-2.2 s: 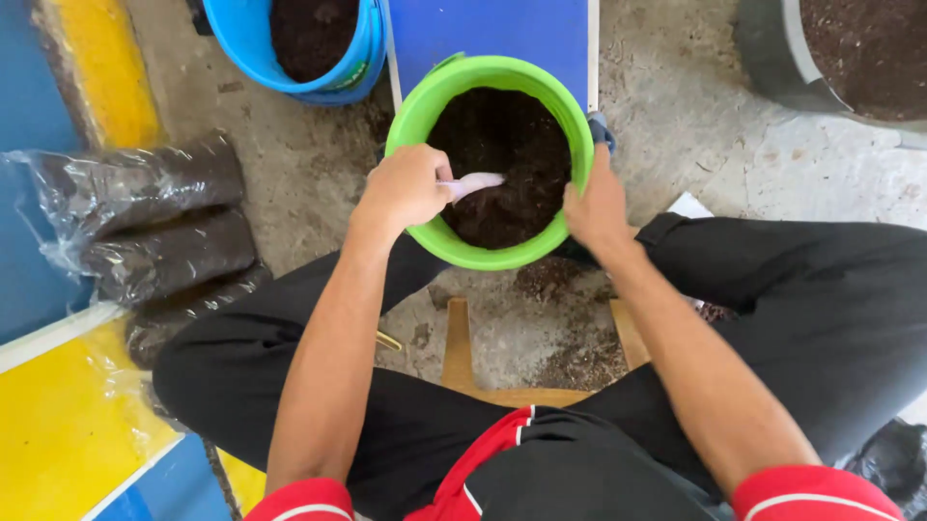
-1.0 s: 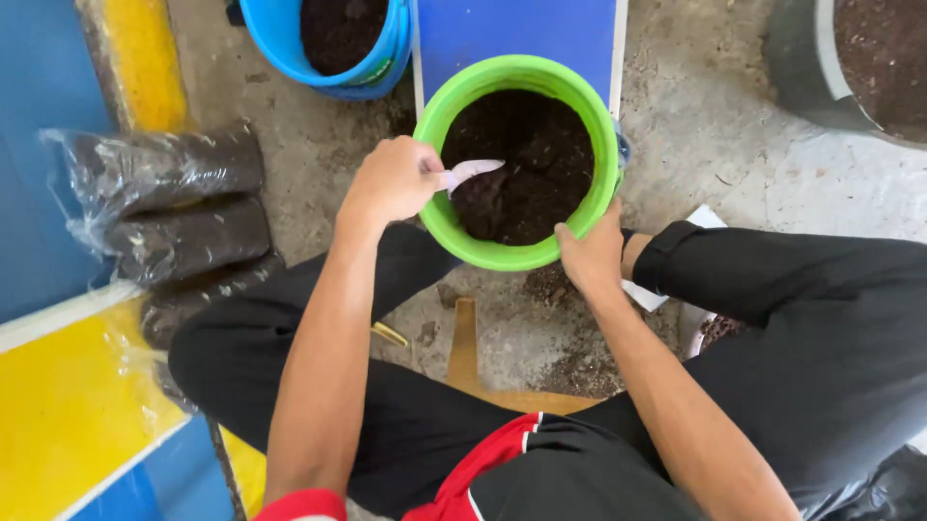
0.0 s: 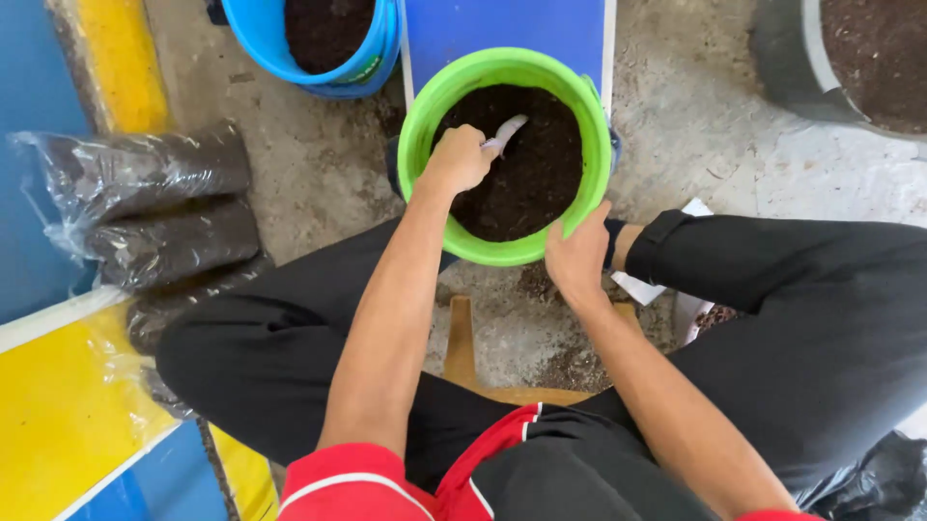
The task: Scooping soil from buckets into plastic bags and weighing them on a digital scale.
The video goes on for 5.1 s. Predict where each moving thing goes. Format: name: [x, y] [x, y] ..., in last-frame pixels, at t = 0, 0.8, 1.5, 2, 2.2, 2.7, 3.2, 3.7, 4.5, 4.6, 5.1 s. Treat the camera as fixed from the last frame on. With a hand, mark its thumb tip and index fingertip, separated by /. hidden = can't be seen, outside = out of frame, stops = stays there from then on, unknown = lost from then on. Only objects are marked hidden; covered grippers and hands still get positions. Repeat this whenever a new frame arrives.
lilac plastic trowel: [504, 135] [486, 168] [457, 160] [479, 155] [455, 130] [465, 168] [500, 162] [515, 129] [498, 110] [500, 119] [488, 116]
left hand: [498, 150]/[485, 157] [468, 191]/[450, 196] [427, 176]/[430, 171] [461, 178]/[445, 180] [445, 159]/[425, 161] [439, 193]/[428, 191] [484, 182]/[478, 182] [497, 125]/[494, 128] [477, 120]/[496, 110] [484, 126]/[493, 128] [465, 126]/[464, 133]
right hand: [559, 221]/[589, 202] [585, 193]/[621, 144] [586, 146]/[589, 73] [567, 211]/[596, 183] [585, 160]/[604, 109] [571, 195]/[611, 138] [552, 216]/[587, 194] [572, 148]/[599, 106] [555, 208]/[599, 184] [556, 213]/[596, 197] [579, 144]/[630, 114]

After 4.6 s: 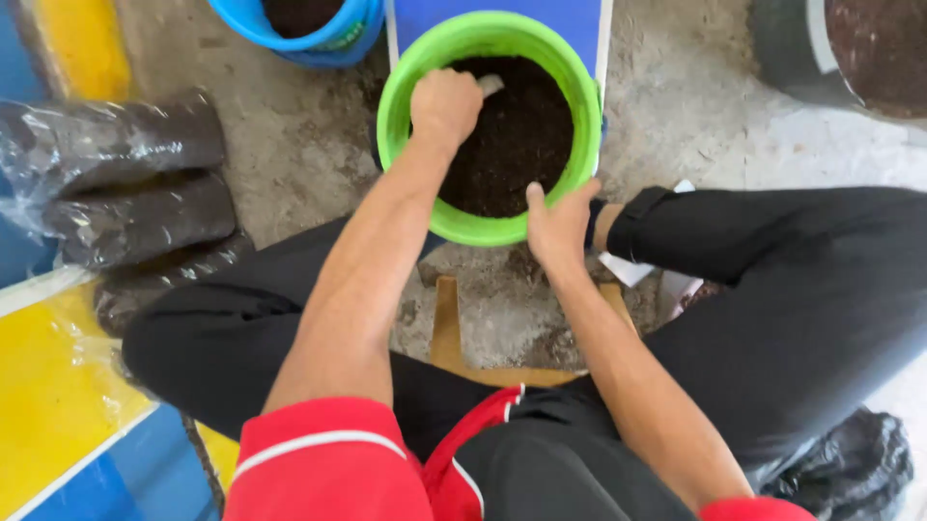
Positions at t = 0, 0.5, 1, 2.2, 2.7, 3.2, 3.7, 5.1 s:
green plastic bucket: [488, 129] [488, 128] [512, 129] [488, 129] [495, 117] [507, 126] [492, 116] [485, 124]
lilac plastic trowel: [488, 85] [475, 82] [481, 134] [480, 141] [512, 103] [533, 89] [473, 90] [485, 69]
left hand: [472, 93]/[481, 96] [452, 93]/[450, 101] [439, 148]/[432, 153] [442, 149]/[432, 150] [475, 123]/[467, 128] [515, 90]/[501, 98] [431, 88]/[456, 94] [474, 91]/[456, 96]
right hand: [546, 186]/[587, 169] [570, 112]/[624, 80] [589, 130]/[610, 52] [574, 168]/[600, 120] [554, 195]/[602, 156] [541, 201]/[590, 175] [574, 138]/[628, 92] [569, 169]/[611, 149]

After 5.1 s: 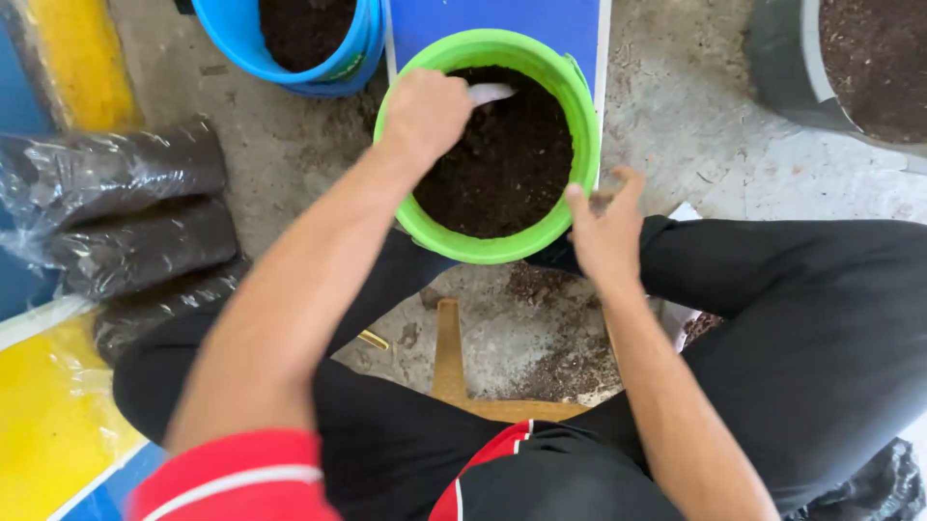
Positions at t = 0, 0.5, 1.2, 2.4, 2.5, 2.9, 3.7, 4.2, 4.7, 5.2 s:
green plastic bucket: [488, 146] [506, 127] [494, 146] [488, 141] [487, 143] [480, 145] [483, 138] [448, 152] stops
lilac plastic trowel: [488, 93] [486, 131] [484, 125] [469, 160] [450, 147] [496, 165] [525, 162] [503, 166] [480, 170] [473, 179]
left hand: [477, 114]/[460, 118] [460, 154]/[441, 142] [450, 135]/[436, 136] [418, 172]/[417, 160] [410, 166]/[409, 147] [467, 166]/[463, 160] [506, 163]/[504, 163] [339, 182]/[313, 161] [384, 166]/[343, 162] [383, 168]/[348, 163]
right hand: [572, 190]/[614, 170] [591, 160]/[613, 117] [580, 176]/[602, 130] [556, 207]/[593, 142] [550, 203]/[592, 143] [547, 206]/[587, 137] [549, 206]/[590, 138] [440, 179]/[468, 145] [471, 177]/[505, 156] [478, 170]/[486, 158]

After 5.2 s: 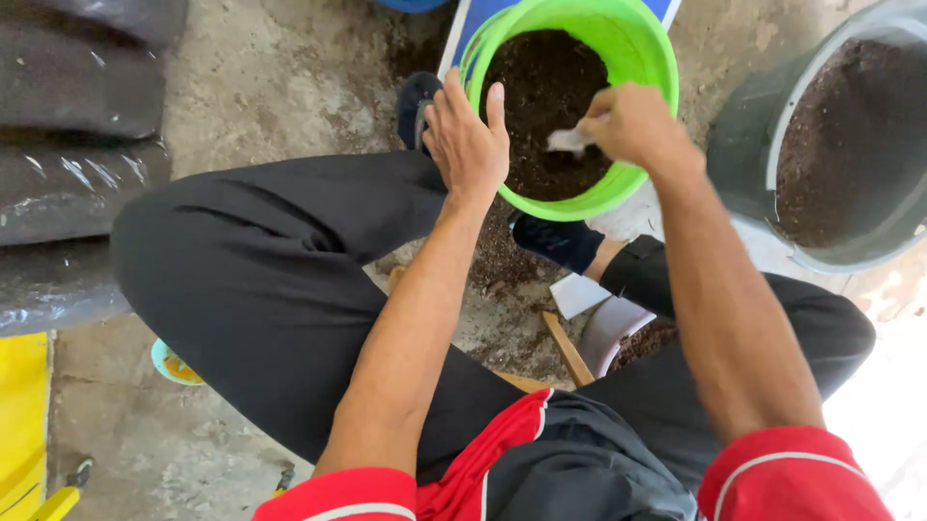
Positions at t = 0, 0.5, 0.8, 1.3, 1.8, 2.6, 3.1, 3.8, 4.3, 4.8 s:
lilac plastic trowel: [569, 139] [564, 127] [547, 155] [560, 159] [544, 169] [590, 69] [600, 80] [515, 132] [516, 109] [516, 131]
left hand: [500, 88]/[452, 68] [494, 92]/[451, 76] [497, 88]/[451, 69] [501, 82]/[458, 65] [497, 86]/[457, 71] [496, 92]/[457, 76] stops
right hand: [585, 130]/[589, 123] [586, 118]/[589, 112] [555, 150]/[564, 140] [570, 156]/[573, 149] [559, 155]/[559, 149] [635, 76]/[638, 71] [648, 76]/[653, 66] [528, 123]/[532, 123] [535, 112]/[537, 107] [514, 126]/[518, 126]

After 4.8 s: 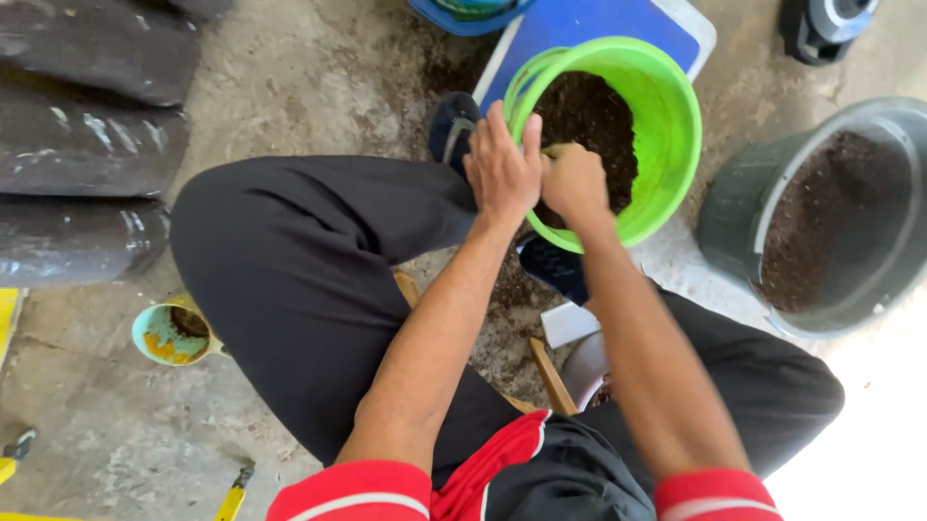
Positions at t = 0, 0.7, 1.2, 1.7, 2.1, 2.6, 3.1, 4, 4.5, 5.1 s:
lilac plastic trowel: [545, 158] [601, 122] [613, 133] [625, 106] [599, 124] [603, 157] [621, 100] [650, 136] [603, 123] [624, 127]
left hand: [537, 120]/[500, 102] [535, 117]/[498, 97] [528, 120]/[497, 101] [529, 120]/[495, 101] [534, 122]/[497, 102] [541, 119]/[503, 99] [542, 114]/[505, 95] [537, 144]/[524, 109] [538, 140]/[528, 108] [534, 138]/[521, 130]
right hand: [544, 152]/[546, 153] [639, 135]/[635, 126] [647, 151]/[643, 145] [668, 120]/[668, 116] [618, 130]/[620, 142] [613, 196]/[633, 187] [643, 122]/[661, 117] [668, 172]/[675, 169] [625, 150]/[627, 157] [648, 165]/[650, 164]

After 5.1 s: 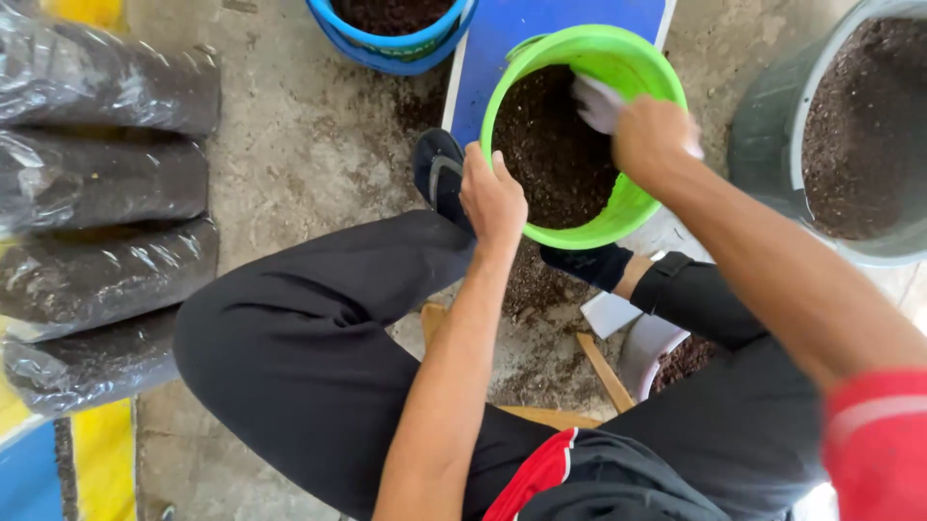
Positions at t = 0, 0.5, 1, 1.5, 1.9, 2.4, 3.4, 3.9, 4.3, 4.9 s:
lilac plastic trowel: [600, 104] [577, 110] [572, 185] [584, 150] hidden hidden [578, 171] [573, 129] hidden hidden
left hand: [499, 152]/[484, 147] [503, 137]/[491, 133] [507, 117]/[494, 120] [498, 119]/[485, 117] [498, 115]/[483, 109] [500, 114]/[488, 116] [498, 112]/[484, 107] [498, 112]/[487, 112] stops
right hand: [636, 135]/[639, 132] [608, 116]/[611, 117] [611, 207]/[615, 181] [625, 179]/[629, 174] [564, 196]/[573, 200] [553, 188]/[560, 192] [622, 198]/[598, 162] [606, 144]/[604, 140] [567, 153]/[568, 152] [564, 164]/[567, 160]

